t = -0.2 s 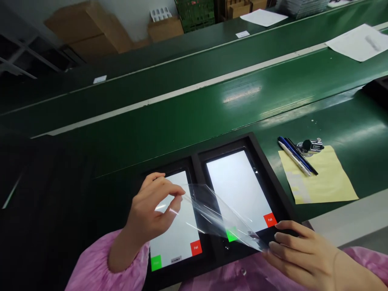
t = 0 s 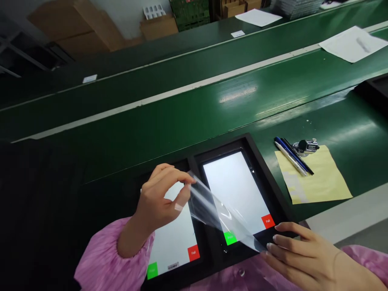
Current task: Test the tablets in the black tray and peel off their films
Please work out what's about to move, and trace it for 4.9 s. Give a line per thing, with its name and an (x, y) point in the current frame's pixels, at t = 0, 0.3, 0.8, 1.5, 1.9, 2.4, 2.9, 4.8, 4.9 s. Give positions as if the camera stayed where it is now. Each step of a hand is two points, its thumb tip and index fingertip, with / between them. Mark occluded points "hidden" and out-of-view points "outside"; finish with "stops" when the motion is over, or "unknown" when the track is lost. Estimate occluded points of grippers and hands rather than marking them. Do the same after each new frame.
clear plastic screen film: (221, 214) (227, 198) (228, 198) (225, 187) (224, 159) (224, 157) (228, 161) (233, 198) (233, 198)
clear plastic screen film: (170, 230) (170, 230) (170, 230) (170, 230) (170, 230) (170, 230) (170, 230) hidden outside
left hand: (186, 181)/(192, 189) (196, 171)/(201, 176) (203, 165)/(210, 155) (187, 143)/(194, 142) (163, 177)/(163, 173) (177, 177)/(182, 173) (204, 204)/(210, 194) unknown
right hand: (293, 263)/(264, 257) (290, 255)/(259, 247) (222, 182)/(225, 185) (221, 165)/(221, 169) (232, 128)/(233, 129) (233, 127)/(234, 128) (235, 129)/(237, 130) (213, 257)/(212, 260) unknown

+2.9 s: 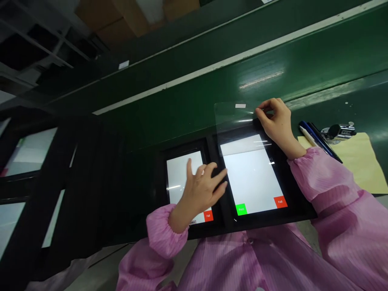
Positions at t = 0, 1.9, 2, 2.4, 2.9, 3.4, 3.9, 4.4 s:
clear plastic screen film: (244, 144) (247, 177) stops
clear plastic screen film: (189, 188) hidden (155, 238) (165, 200) (182, 188) (178, 166) (178, 165) (172, 159)
right hand: (255, 111)/(257, 112) (225, 219)/(223, 223) unknown

